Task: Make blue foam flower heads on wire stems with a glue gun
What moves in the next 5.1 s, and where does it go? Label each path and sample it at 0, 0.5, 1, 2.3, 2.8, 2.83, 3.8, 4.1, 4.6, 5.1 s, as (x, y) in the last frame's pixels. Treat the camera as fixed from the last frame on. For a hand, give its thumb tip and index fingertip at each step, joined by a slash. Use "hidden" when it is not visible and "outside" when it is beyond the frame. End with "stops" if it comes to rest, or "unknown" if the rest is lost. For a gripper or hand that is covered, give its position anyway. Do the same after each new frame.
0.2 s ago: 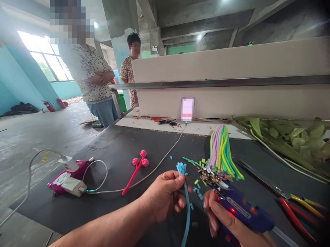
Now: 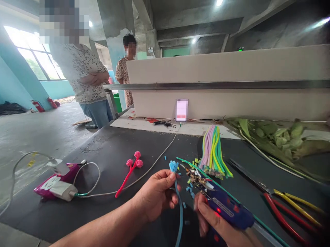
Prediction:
blue foam flower on blue stem: (174, 167) (174, 168) (174, 169) (175, 171) (169, 163) (167, 161) (144, 147) (157, 158) (177, 177) (179, 187)
dark blue glue gun: (224, 203) (217, 208) (218, 209) (220, 210) (236, 197) (232, 194) (168, 183) (202, 168) (212, 181) (199, 192)
left hand: (176, 173)/(175, 179) (175, 176)/(177, 180) (176, 177)/(177, 182) (176, 178)/(177, 184) (172, 170)/(172, 175) (170, 169)/(170, 173) (144, 155)/(145, 158) (155, 162)/(156, 169) (176, 183)/(172, 188) (180, 193)/(177, 197)
right hand: (198, 198)/(201, 221) (193, 206)/(195, 214) (192, 205)/(197, 211) (193, 207)/(200, 219) (211, 192)/(206, 197) (210, 190)/(206, 194) (171, 191)/(171, 191) (188, 172)/(186, 175) (190, 182)/(192, 184) (190, 194)/(191, 195)

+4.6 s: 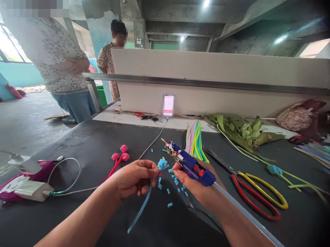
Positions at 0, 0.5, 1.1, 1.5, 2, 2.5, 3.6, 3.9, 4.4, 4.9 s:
blue foam flower on blue stem: (162, 165) (164, 174) (165, 177) (166, 175) (168, 175) (168, 176) (166, 176) (167, 179) (168, 178) (168, 173)
dark blue glue gun: (192, 166) (181, 176) (176, 175) (193, 163) (188, 170) (186, 168) (183, 168) (186, 173) (185, 170) (188, 166)
left hand: (161, 171)/(158, 175) (164, 179)/(162, 183) (166, 182)/(164, 185) (164, 181)/(163, 185) (167, 179)/(165, 186) (169, 181)/(162, 181) (169, 178)/(164, 181) (166, 179)/(163, 182) (169, 185)/(164, 178) (166, 175)/(161, 174)
right hand: (174, 168)/(175, 170) (173, 179)/(174, 180) (174, 178)/(175, 182) (175, 166)/(177, 168) (173, 178)/(173, 173) (172, 177)/(170, 174) (170, 177)/(169, 174) (174, 183)/(167, 169) (172, 180)/(170, 175) (173, 173)/(168, 168)

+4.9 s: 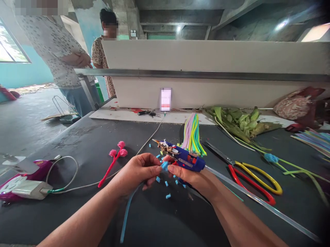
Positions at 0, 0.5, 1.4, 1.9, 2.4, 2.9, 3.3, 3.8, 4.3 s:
blue foam flower on blue stem: (164, 166) (161, 158) (164, 162) (164, 161) (163, 161) (161, 160) (155, 153) (166, 164) (164, 162)
dark blue glue gun: (185, 158) (192, 153) (186, 159) (184, 160) (183, 159) (186, 156) (195, 153) (186, 156) (186, 156)
left hand: (163, 168)/(158, 168) (157, 164)/(156, 161) (163, 173)/(160, 159) (161, 172)/(161, 161) (162, 165)/(160, 163) (164, 167)/(160, 156) (155, 159)/(155, 155) (164, 170)/(164, 164) (161, 167)/(158, 161)
right hand: (169, 166)/(165, 161) (175, 155)/(174, 155) (166, 162)/(168, 163) (168, 162)/(170, 164) (167, 162)/(169, 162) (171, 159)/(170, 162) (179, 153)/(179, 157) (172, 159)/(171, 160) (170, 161)/(169, 160)

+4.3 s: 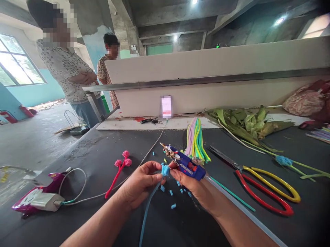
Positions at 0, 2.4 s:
blue foam flower on blue stem: (165, 171) (149, 157)
left hand: (163, 176)/(160, 170) (150, 168)/(149, 169)

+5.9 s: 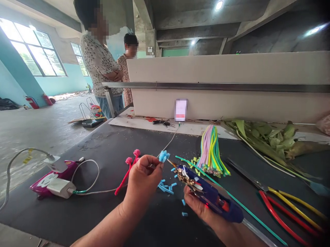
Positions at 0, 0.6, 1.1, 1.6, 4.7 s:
blue foam flower on blue stem: (163, 157) (163, 158) (163, 158) (162, 157) (193, 161)
dark blue glue gun: hidden (205, 192) (204, 192) (207, 188) (225, 172)

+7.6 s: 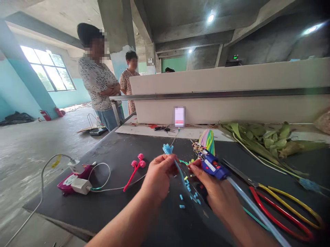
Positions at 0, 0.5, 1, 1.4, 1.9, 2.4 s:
blue foam flower on blue stem: (168, 150) (149, 145) (166, 160) (175, 167) (180, 172) (181, 174)
dark blue glue gun: (210, 165) (190, 176) (191, 182) (186, 178) stops
left hand: (173, 155)/(173, 159) (152, 150)/(153, 153) (166, 167)/(165, 172) (174, 174)/(174, 180) (180, 178)/(177, 184) (179, 182)/(178, 187)
right hand: (193, 165)/(191, 165) (199, 185)/(194, 179) (203, 194)/(196, 181) (188, 169)/(186, 167) (182, 176)/(184, 166) (181, 176)/(182, 166)

